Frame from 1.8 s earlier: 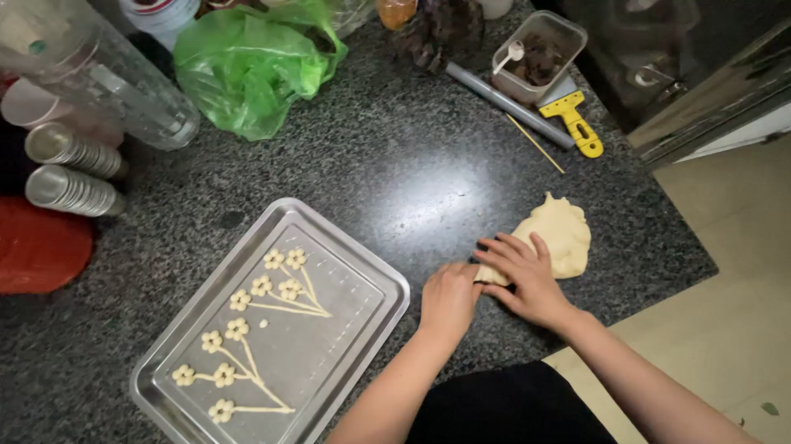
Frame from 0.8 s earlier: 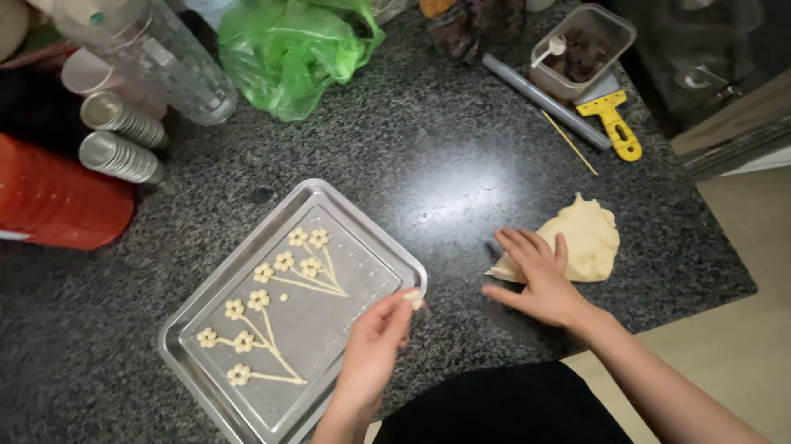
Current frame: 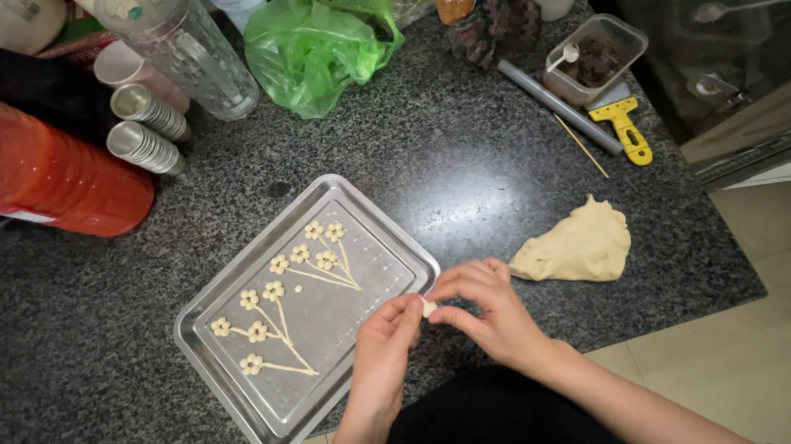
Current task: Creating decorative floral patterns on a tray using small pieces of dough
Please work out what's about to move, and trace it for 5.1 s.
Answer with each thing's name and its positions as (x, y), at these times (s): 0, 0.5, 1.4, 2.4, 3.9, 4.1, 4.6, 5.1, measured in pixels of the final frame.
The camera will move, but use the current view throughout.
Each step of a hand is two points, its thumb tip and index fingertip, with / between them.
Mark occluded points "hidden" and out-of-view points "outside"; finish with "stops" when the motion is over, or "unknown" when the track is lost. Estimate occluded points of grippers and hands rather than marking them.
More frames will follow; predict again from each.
small dough piece: (428, 307) (423, 301) (420, 300) (412, 303) (405, 299) (407, 300) (420, 301) (424, 305)
left hand: (416, 300)/(425, 301) (419, 306)/(418, 298) (415, 306)/(414, 297) (412, 310)/(406, 289) (406, 305)/(424, 303) (410, 308)/(428, 306) (424, 310)/(440, 302) (422, 312)/(417, 339)
right hand: (429, 317)/(427, 305) (429, 307)/(419, 296) (423, 306)/(411, 298) (427, 303)/(409, 303) (423, 304)/(410, 278) (419, 312)/(396, 289) (427, 309)/(403, 298) (422, 314)/(408, 310)

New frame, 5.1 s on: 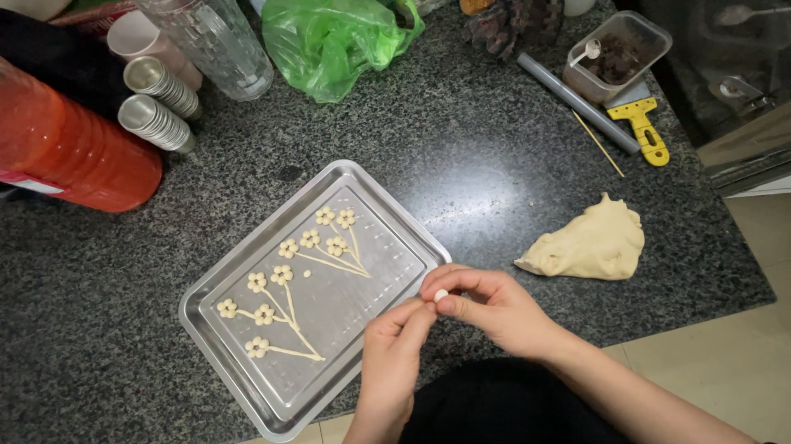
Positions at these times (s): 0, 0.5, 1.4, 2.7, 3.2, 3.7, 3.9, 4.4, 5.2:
small dough piece: (441, 296) (460, 261) (370, 313) (306, 273) (314, 270) stops
left hand: (437, 304)/(433, 330) (430, 302)/(436, 292) (348, 337)/(354, 328) (308, 294)/(302, 278) (332, 296)/(336, 292) (501, 290)/(493, 298) (504, 273)/(502, 269) (536, 259)/(529, 252) (526, 259)/(528, 264)
right hand: (439, 304)/(425, 300) (461, 268)/(440, 245) (369, 318)/(365, 314) (312, 277)/(312, 275) (348, 277)/(347, 275) (525, 283)/(526, 241) (520, 269)/(516, 245) (533, 258)/(530, 245) (526, 271)/(526, 243)

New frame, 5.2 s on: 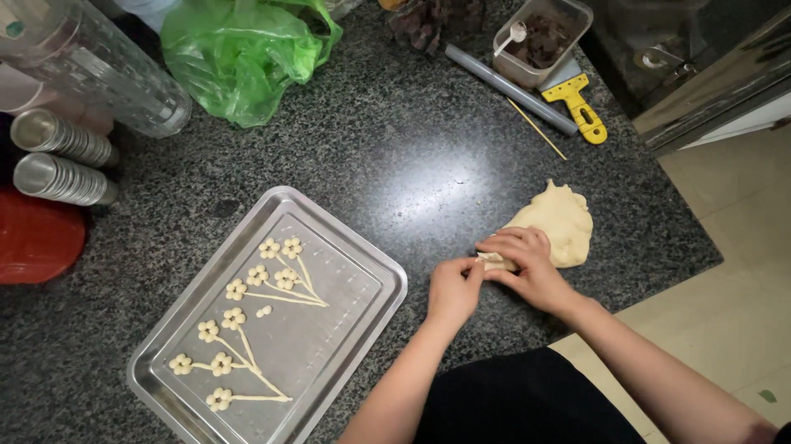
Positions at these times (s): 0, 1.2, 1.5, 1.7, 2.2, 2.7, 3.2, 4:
small dough piece: (480, 259) (407, 306) (402, 316) (396, 324) (391, 317) (392, 331) (384, 317) (380, 316)
left hand: (482, 263)/(486, 266) (403, 311)/(410, 293) (393, 322)/(385, 294) (388, 324)/(383, 301) (389, 325)/(386, 311) (382, 326)/(380, 309) (381, 322)/(383, 312) (387, 328)/(380, 304)
right hand: (482, 278)/(478, 249) (413, 307)/(417, 318) (408, 320)/(413, 324) (403, 335)/(388, 300) (397, 331)/(383, 316) (394, 337)/(377, 329) (387, 329)/(373, 315) (388, 319)/(380, 320)

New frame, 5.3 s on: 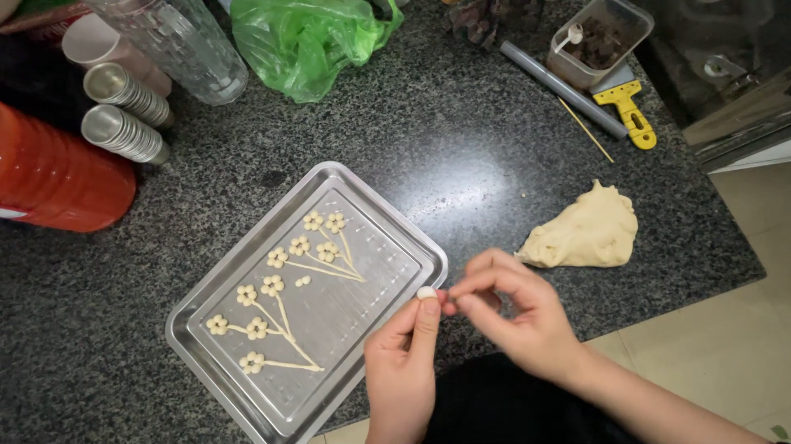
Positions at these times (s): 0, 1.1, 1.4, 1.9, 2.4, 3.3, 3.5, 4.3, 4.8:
small dough piece: (426, 294) (449, 305) (443, 318) (297, 299) (300, 289) stops
left hand: (432, 305)/(455, 311) (443, 307)/(462, 306) (436, 319)/(428, 297) (296, 307)/(290, 296) (299, 294)/(295, 289) (385, 285)/(390, 272) (486, 287)/(492, 271) (518, 254)/(514, 253) (521, 270)/(514, 273)
right hand: (460, 299)/(451, 298) (446, 318)/(432, 303) (441, 329)/(431, 312) (442, 319)/(431, 285) (443, 319)/(433, 295) (524, 274)/(521, 240) (524, 265)/(521, 251) (525, 269)/(518, 249) (519, 268)/(516, 263)

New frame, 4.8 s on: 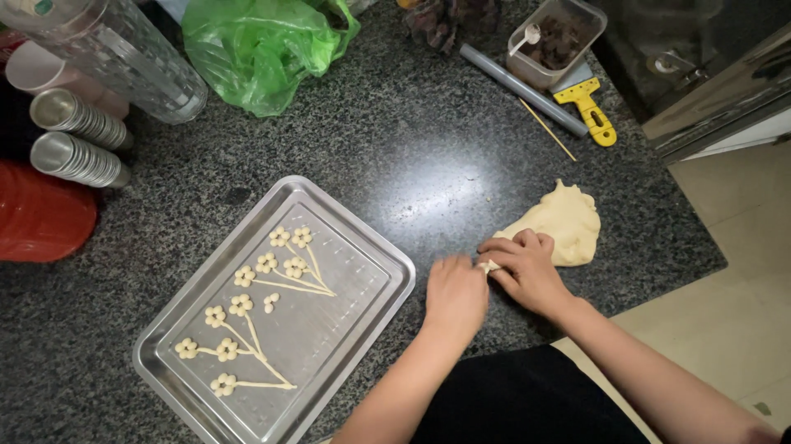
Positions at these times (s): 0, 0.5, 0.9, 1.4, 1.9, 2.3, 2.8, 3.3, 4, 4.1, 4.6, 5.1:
small dough piece: (483, 265) (418, 291) (404, 309) (401, 312) (397, 325) (395, 326) (395, 315) (399, 315) (394, 311) (394, 311) (385, 312) (385, 320)
left hand: (484, 276)/(479, 279) (414, 301)/(422, 284) (400, 313)/(417, 306) (397, 319)/(401, 309) (383, 323)/(380, 304) (385, 317)/(402, 324) (390, 319)/(392, 310) (385, 314)/(400, 315) (388, 321)/(394, 310) (388, 322)/(396, 312) (386, 317)/(395, 348) (388, 328)/(405, 330)
right hand: (485, 273)/(482, 267) (476, 285)/(483, 226) (407, 326)/(400, 308) (405, 322)/(398, 321) (398, 334)/(395, 336) (392, 336)/(396, 336) (399, 321)/(392, 320) (400, 318)/(399, 326) (397, 320)/(394, 320) (394, 322)/(400, 321) (393, 326)/(386, 318) (385, 331)/(370, 320)

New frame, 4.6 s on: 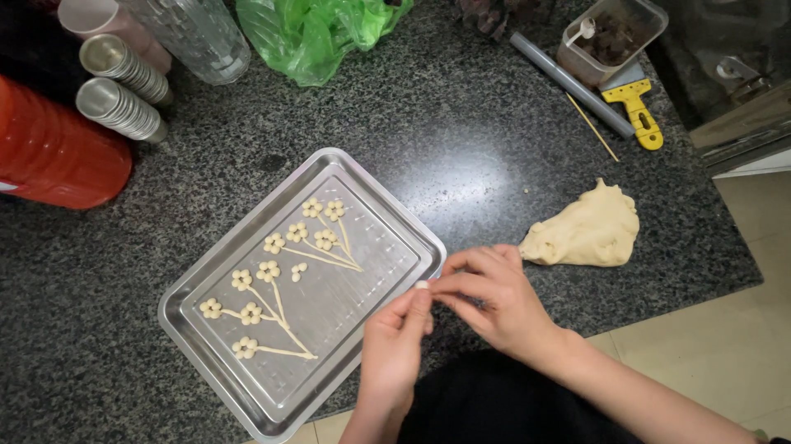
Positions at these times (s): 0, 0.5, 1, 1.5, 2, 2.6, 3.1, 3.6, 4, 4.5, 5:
metal baking tray: (303, 292) (303, 292) (303, 292) (305, 294) (339, 300) stops
small dough piece: (423, 285) (422, 293) (408, 299) (387, 278) (345, 293) (337, 286) stops
left hand: (425, 289)/(432, 321) (427, 300)/(443, 304) (387, 306)/(417, 319) (390, 326)/(395, 312) (326, 317)/(328, 310) (333, 298)/(327, 294) (329, 294)/(322, 287) (496, 287)/(499, 276) (529, 260)/(529, 251) (522, 256)/(507, 260) (456, 275)/(471, 269)
right hand: (436, 297)/(430, 288) (427, 301)/(411, 290) (408, 306)/(399, 303) (387, 289)/(377, 276) (342, 299)/(341, 294) (343, 297)/(336, 282) (387, 278)/(389, 264) (527, 267)/(521, 236) (532, 263)/(526, 228) (516, 261)/(515, 253) (507, 268)/(499, 238)

